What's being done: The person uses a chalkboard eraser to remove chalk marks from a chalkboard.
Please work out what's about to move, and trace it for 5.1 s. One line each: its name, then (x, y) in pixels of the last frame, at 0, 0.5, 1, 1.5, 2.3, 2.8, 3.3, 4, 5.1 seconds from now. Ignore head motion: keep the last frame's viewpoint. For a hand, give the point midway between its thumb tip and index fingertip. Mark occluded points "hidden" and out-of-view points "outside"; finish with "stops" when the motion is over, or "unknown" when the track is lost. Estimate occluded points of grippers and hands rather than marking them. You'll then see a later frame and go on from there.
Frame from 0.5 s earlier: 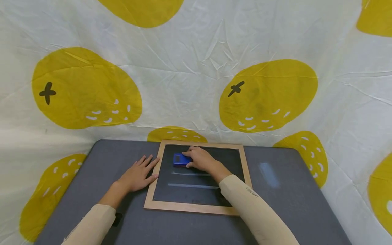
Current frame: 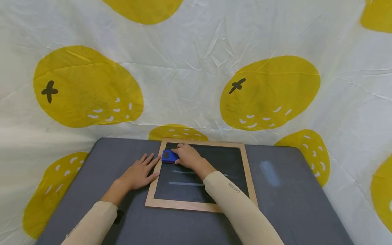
blue chalkboard eraser: (171, 157) (171, 157) (174, 161) (190, 161) (222, 163) (228, 163) (221, 161) (202, 161) (171, 158)
right hand: (176, 157) (176, 157) (180, 161) (195, 161) (228, 163) (234, 163) (226, 162) (206, 161) (176, 157)

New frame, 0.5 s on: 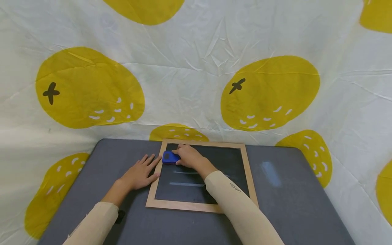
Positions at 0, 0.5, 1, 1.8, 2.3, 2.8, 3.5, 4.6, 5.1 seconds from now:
blue chalkboard eraser: (172, 158) (175, 161) (191, 161) (223, 163) (229, 163) (222, 162) (202, 161) (172, 158) (172, 162)
right hand: (176, 158) (180, 161) (196, 162) (228, 164) (234, 164) (227, 162) (207, 162) (176, 158) (177, 162)

